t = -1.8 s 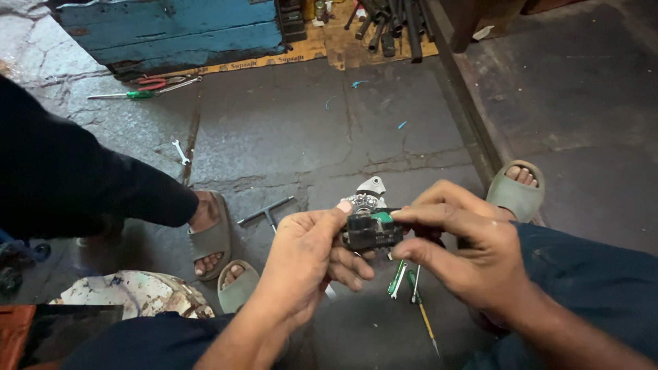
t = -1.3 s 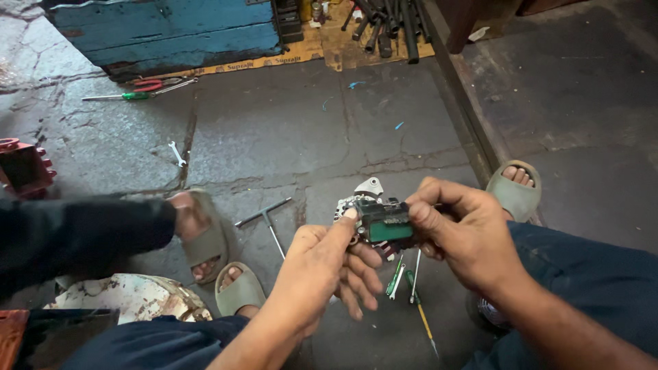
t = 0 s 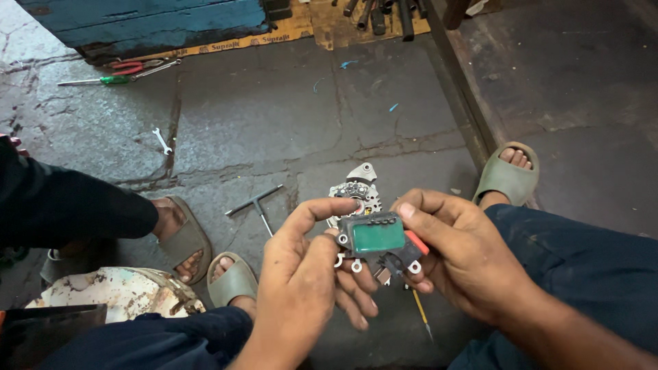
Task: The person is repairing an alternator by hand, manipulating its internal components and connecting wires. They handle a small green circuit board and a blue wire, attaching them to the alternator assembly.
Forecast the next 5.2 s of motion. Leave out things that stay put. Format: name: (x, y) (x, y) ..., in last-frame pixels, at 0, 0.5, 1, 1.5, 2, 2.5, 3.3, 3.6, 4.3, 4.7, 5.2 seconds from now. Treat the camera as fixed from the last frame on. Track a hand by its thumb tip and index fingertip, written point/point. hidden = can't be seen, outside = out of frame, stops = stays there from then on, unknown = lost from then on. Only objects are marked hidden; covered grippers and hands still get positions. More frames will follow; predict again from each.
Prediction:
black and green voltage regulator: (378, 241) (382, 236) (375, 239) (369, 241) (369, 242) (382, 256) (372, 244) (363, 219) (375, 207) (390, 206) (387, 206)
small red cap: (416, 243) (413, 252) hidden hidden hidden (373, 305) (361, 279) (355, 247) (347, 228) (352, 211) (358, 192)
left hand: (330, 232)/(355, 209) (333, 231)/(360, 210) (341, 230)/(367, 213) (331, 223)/(358, 207) (338, 226)/(362, 212) (359, 241)/(370, 220) (349, 225)/(361, 211) (341, 197)/(347, 189) (372, 250)/(360, 183) (369, 246)/(371, 200) (366, 237)/(347, 181)
right hand: (409, 206)/(394, 223) (396, 218)/(376, 219) (375, 242)/(354, 232) (402, 231)/(370, 216) (391, 261)/(361, 227) (422, 275)/(359, 256) (397, 259)/(356, 238) (391, 232)/(354, 205) (392, 233)/(365, 190) (387, 228)/(389, 185) (381, 238)/(400, 187)

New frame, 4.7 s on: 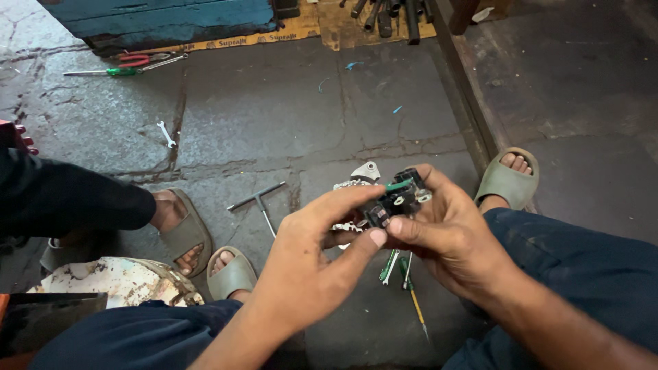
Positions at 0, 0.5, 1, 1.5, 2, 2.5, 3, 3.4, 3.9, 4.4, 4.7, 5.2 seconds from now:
black and green voltage regulator: (396, 197) (392, 198) (375, 186) (380, 186) (376, 196) (372, 198) (366, 196) (366, 197) (373, 197) (384, 196) (385, 194) (381, 198)
small red cap: (359, 201) (364, 184) (343, 165) (351, 165) (349, 171) (346, 170) (345, 169) (345, 170) (346, 172) (351, 173) (351, 170) (349, 175)
left hand: (375, 235)/(378, 191) (372, 227)/(355, 173) (354, 214)/(322, 144) (355, 217)/(334, 151) (349, 210)/(330, 153) (346, 207)/(336, 159) (340, 202)/(333, 160) (339, 203)/(332, 159) (349, 214)/(329, 161) (363, 225)/(331, 163) (370, 231)/(336, 161) (363, 225)/(337, 162)
right hand: (392, 219)/(394, 179) (386, 229)/(405, 180) (389, 239)/(395, 171) (390, 240)/(406, 170) (382, 252)/(404, 180) (384, 259)/(402, 183) (383, 263)/(400, 186) (384, 262)/(400, 187) (391, 252)/(406, 183) (396, 249)/(413, 177) (394, 244)/(415, 174) (391, 251)/(408, 179)

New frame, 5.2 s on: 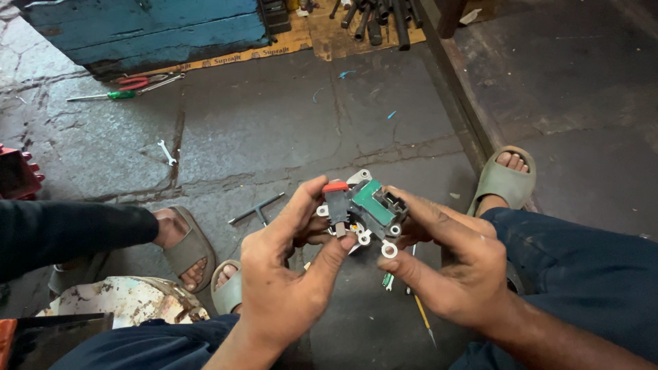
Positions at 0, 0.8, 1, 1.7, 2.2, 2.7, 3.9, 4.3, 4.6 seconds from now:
left hand: (351, 235)/(323, 175) (353, 245)/(325, 169) (348, 240)/(321, 171) (342, 234)/(317, 183) (351, 242)/(324, 175) (350, 238)/(323, 172) (334, 230)/(315, 174) stops

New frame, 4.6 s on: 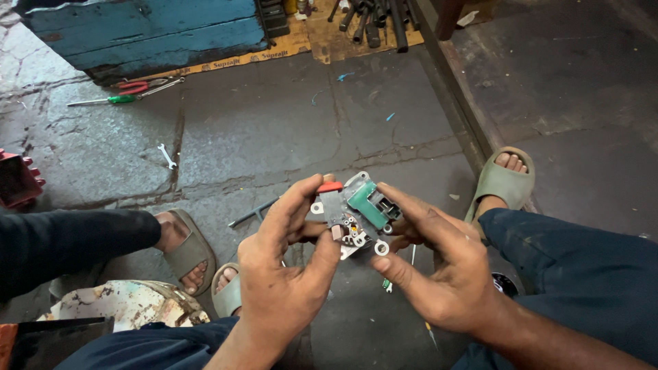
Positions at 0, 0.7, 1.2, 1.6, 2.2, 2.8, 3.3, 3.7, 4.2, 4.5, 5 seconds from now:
black and green voltage regulator: (361, 208) (362, 220) (362, 229) (374, 215) (375, 216) (371, 219) (369, 225) (363, 223) (364, 223) (351, 222) (390, 211)
small red cap: (330, 187) (363, 188) (376, 198) (397, 189) (406, 194) (399, 197) (391, 201) (387, 198) (387, 203) (376, 196) (411, 187)
left hand: (332, 231)/(315, 175) (327, 227)/(320, 175) (326, 219)/(321, 190) (327, 218)/(325, 195) (333, 222)/(327, 196) (336, 223)/(325, 198) (335, 229)/(324, 200) (333, 227)/(320, 202) (333, 229)/(322, 203) (326, 227)/(315, 200) (340, 218)/(336, 193)
right hand: (374, 261)/(384, 185) (385, 230)/(374, 198) (375, 243)/(358, 205) (384, 226)/(373, 191) (385, 219)/(374, 193) (380, 222)/(375, 199) (373, 228)/(367, 204) (388, 207)/(379, 196) (415, 186)/(399, 181) (382, 201)/(368, 196) (401, 196)/(393, 197)

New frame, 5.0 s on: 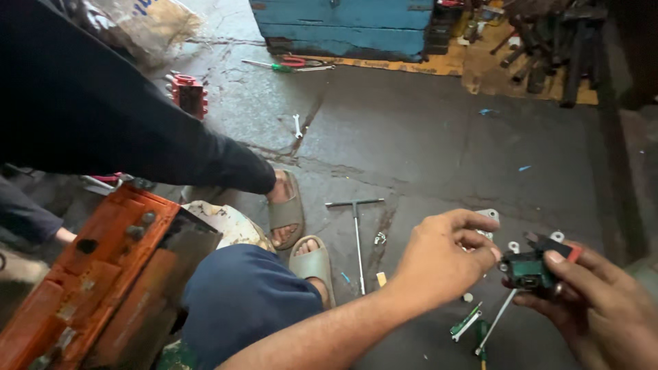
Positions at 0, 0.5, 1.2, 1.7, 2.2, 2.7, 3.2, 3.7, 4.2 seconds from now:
black and green voltage regulator: (533, 267) (551, 271) (534, 270) (510, 253) (494, 248) (504, 243) (524, 246) stops
small red cap: (574, 253) (597, 260) (582, 263) (563, 258) (542, 257) (545, 248) (559, 258) (556, 263) (562, 256)
left hand: (495, 251)/(495, 225) (477, 235)/(471, 205) (502, 257)/(494, 226) (488, 227)/(480, 196) (472, 218)/(465, 194) (491, 228)/(495, 221) (531, 266)/(519, 222) (532, 261)/(527, 220) (522, 248)/(515, 214)
right hand: (557, 258)/(541, 253) (582, 261)/(563, 255) (558, 268)/(541, 253) (551, 267)/(533, 252) (547, 266)/(528, 248) (550, 258)/(528, 237) (568, 265)/(545, 238) (583, 262)/(558, 254) (581, 264)/(554, 247)

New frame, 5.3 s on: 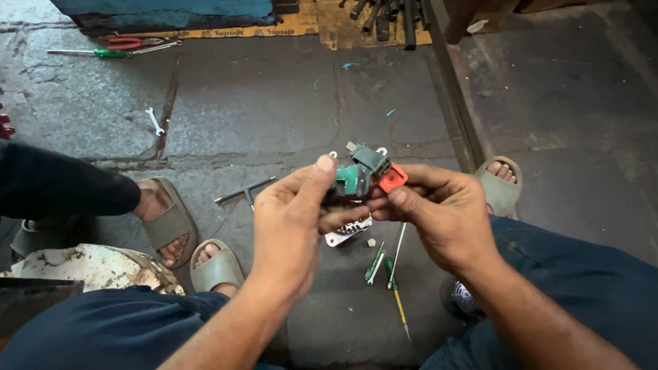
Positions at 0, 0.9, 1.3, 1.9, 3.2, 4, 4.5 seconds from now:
black and green voltage regulator: (355, 177) (353, 183) (356, 184) (355, 180) (364, 186) (354, 209) (349, 196)
small red cap: (392, 178) (394, 184) (395, 185) (396, 183) (410, 172) (386, 190) (373, 187)
left hand: (325, 159)/(351, 170) (316, 158)/(350, 173) (318, 160)/(346, 171) (318, 162)/(338, 167) (353, 191)/(343, 179) (380, 221)/(371, 188) (362, 204)/(355, 172)
right hand: (396, 190)/(383, 175) (400, 197)/(385, 175) (399, 199)/(386, 178) (400, 186)/(389, 172) (406, 176)/(407, 166) (392, 199)/(384, 176) (381, 208)/(373, 177)

